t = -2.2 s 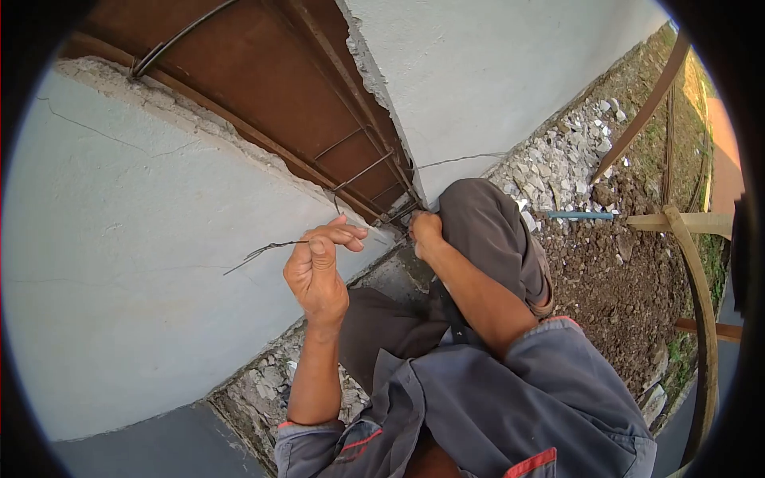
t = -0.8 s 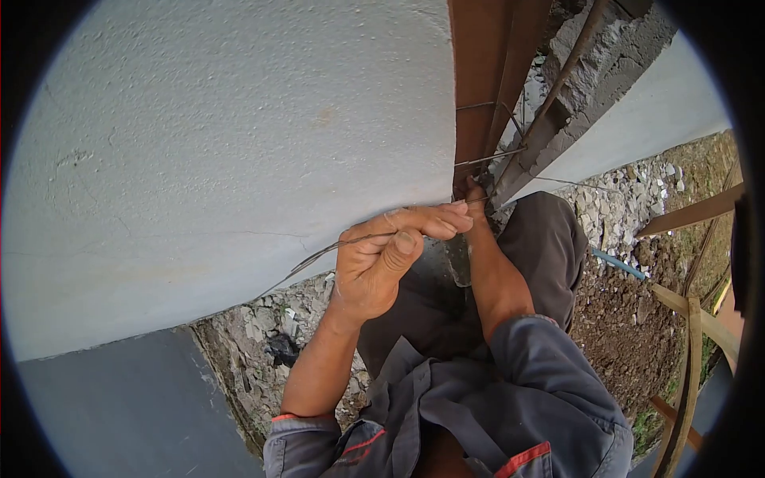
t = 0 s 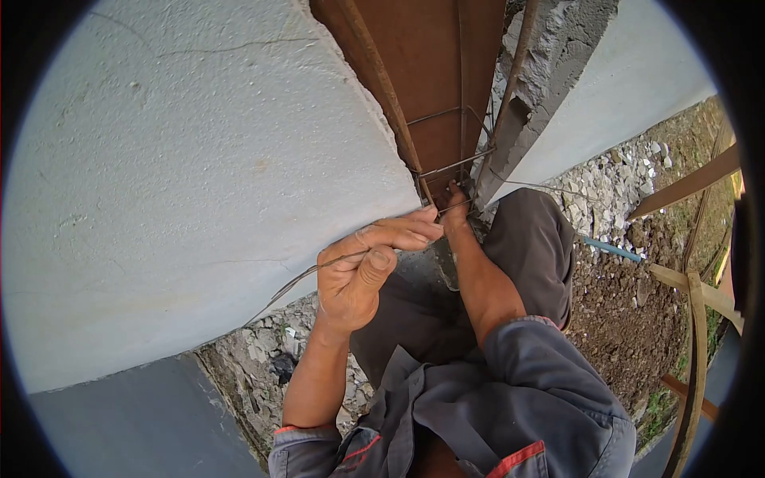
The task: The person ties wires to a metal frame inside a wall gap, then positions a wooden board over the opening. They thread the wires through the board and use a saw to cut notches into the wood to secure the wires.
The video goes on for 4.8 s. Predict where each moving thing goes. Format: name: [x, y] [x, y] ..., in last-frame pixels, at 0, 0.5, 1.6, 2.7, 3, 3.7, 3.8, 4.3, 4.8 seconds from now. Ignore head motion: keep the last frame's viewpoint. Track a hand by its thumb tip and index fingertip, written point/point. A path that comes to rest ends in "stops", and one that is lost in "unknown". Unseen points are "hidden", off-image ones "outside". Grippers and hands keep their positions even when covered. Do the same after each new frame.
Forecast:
thin metal tie wire: [329, 261] [325, 258] [344, 242] [430, 211] [426, 217] [520, 170] [523, 167] [572, 181] [521, 176]
left hand: [389, 258]/[423, 244] [387, 257]/[419, 243] [380, 247]/[405, 237] [441, 285]/[441, 297] [428, 284]/[437, 299] [427, 274]/[443, 290] [431, 272]/[445, 288] [465, 260]/[451, 271] [458, 261]/[447, 275]
right hand: [451, 178]/[443, 179] [448, 183]/[447, 182] [442, 179]/[438, 183] [452, 176]/[444, 183] [447, 185]/[445, 187] [542, 182]/[537, 171] [541, 171]/[528, 165] [551, 188]/[524, 218] [548, 199]/[532, 229]

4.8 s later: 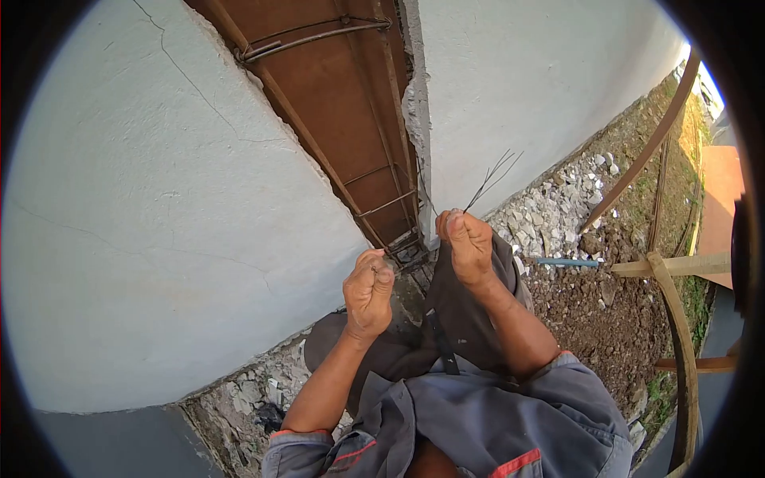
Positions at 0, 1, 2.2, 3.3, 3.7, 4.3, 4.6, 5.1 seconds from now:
thin metal tie wire: [430, 201] [438, 203] [441, 208] [438, 201] [445, 201] [442, 195] [441, 196] [454, 191]
left hand: [389, 269]/[387, 285] [330, 273]/[339, 294] [374, 292]/[353, 296] [370, 293]/[346, 294] [367, 291]/[346, 294] [351, 288]/[343, 292] [314, 282]/[327, 274] [296, 275]/[319, 275]
right hand: [455, 213]/[452, 241] [490, 181]/[478, 215] [490, 183]/[473, 199] [500, 184]/[493, 216] [497, 174]/[496, 208] [515, 149]/[500, 179] [520, 151]/[502, 176] [492, 159]/[488, 184]

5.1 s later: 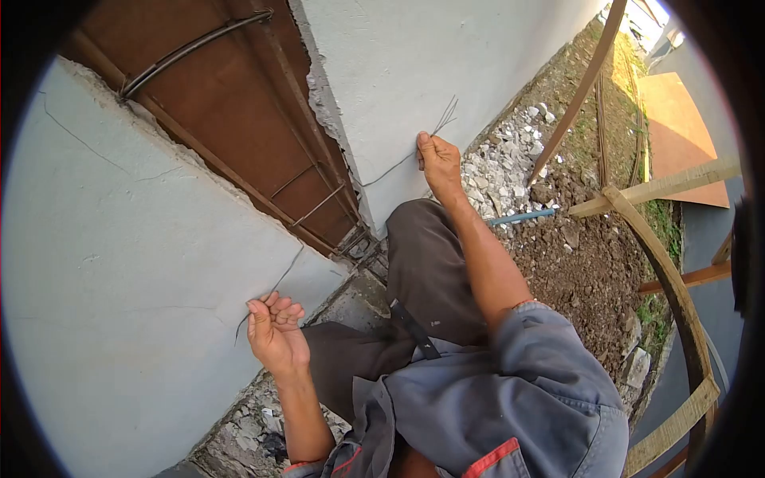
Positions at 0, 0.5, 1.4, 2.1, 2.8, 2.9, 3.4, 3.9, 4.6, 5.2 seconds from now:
left hand: [246, 303]/[270, 296] [265, 298]/[281, 298] [264, 296]/[281, 303] [268, 308]/[291, 307] [319, 404]/[352, 340] outside/[387, 393] [544, 464]/[497, 420] [176, 437]/[137, 422] [92, 277]/[33, 247] [132, 76]/[116, 24]
right hand: [419, 132]/[421, 159] [420, 132]/[422, 156] [420, 133]/[421, 151] [439, 137]/[423, 156] [450, 159]/[444, 176] [429, 175]/[436, 190] [408, 206]/[420, 210] [449, 181]/[453, 178] [501, 121]/[503, 116] outside

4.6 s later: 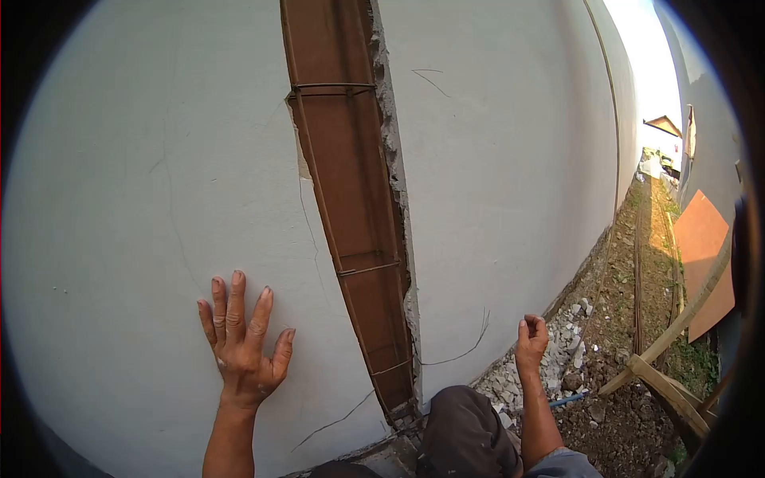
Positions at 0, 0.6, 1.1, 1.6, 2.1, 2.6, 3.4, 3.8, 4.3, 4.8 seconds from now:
long narrow plywood board: [617, 149] [617, 149] [617, 149] [617, 149] [606, 226] [606, 229] [697, 175] [720, 145] [594, 297] [422, 339]
left hand: [281, 330]/[267, 293] [357, 272]/[355, 244] [342, 266]/[335, 250] [333, 256]/[329, 244] [306, 261]/[312, 243] [295, 260]/[305, 237] [345, 275]/[329, 258] [346, 279]/[331, 259] [346, 277]/[322, 265] [330, 293]/[351, 297]
right hand: [522, 323]/[525, 319] [467, 248]/[476, 214] [376, 208]/[374, 189] [552, 169]/[573, 150] [602, 229]/[616, 227] [632, 210]/[636, 221] [718, 185]/[712, 186] unknown

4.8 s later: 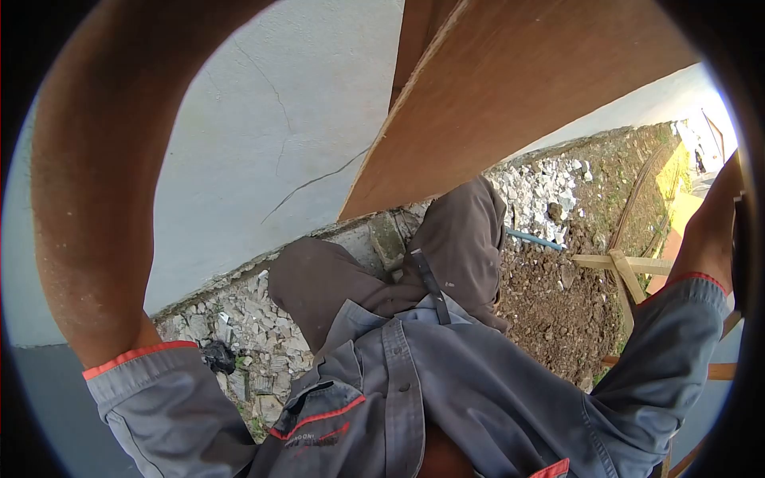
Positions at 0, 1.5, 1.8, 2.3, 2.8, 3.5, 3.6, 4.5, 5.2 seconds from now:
thin metal tie wire: [316, 180] [316, 180] [316, 180] [316, 180] [316, 180] [316, 180] [316, 180] [316, 180] [387, 152]
long narrow plywood board: [520, 78] [498, 78] [498, 81] [461, 82] [443, 80] [446, 53] [446, 49] [475, 23] [478, 29]

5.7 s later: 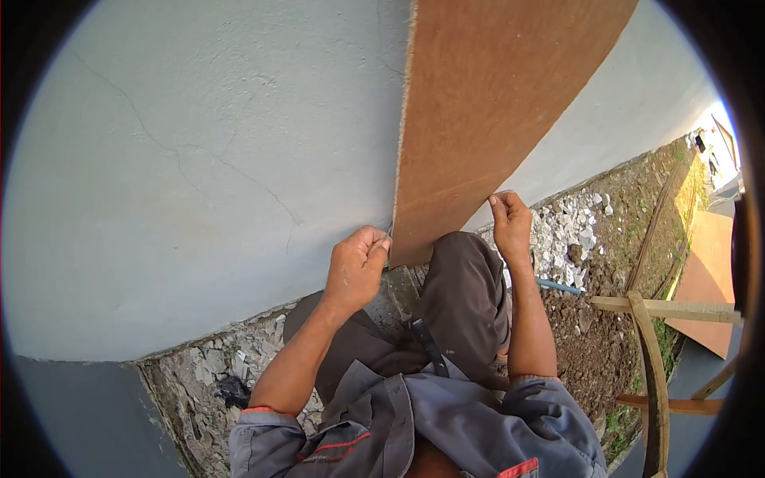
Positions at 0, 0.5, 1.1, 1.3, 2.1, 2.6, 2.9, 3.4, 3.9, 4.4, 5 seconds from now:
thin metal tie wire: [390, 231] [400, 235] [435, 274] [435, 258] [422, 236] [454, 230] [448, 216] [465, 215] [446, 220] [439, 218] [439, 218]
long narrow plywood board: [490, 102] [490, 102] [490, 102] [490, 102] [490, 102] [490, 102] [490, 102] [490, 102] [490, 102] [472, 88] outside
left hand: [384, 244]/[386, 248] [400, 246]/[408, 244] [415, 239]/[424, 246] [424, 242]/[437, 249] [460, 248]/[463, 235] [455, 239]/[460, 240] [449, 230]/[453, 231] [471, 230]/[469, 242] [427, 229]/[422, 227] [408, 204]/[390, 205] [412, 205]/[392, 212]
right hand: [493, 197]/[493, 200] [492, 197]/[491, 210] [478, 227]/[467, 226] [468, 230]/[458, 232] [466, 255]/[468, 256] [472, 232]/[477, 234] [467, 216]/[472, 218] [458, 230]/[467, 226] [480, 231]/[477, 233] [463, 224]/[470, 226] [552, 194]/[567, 180]

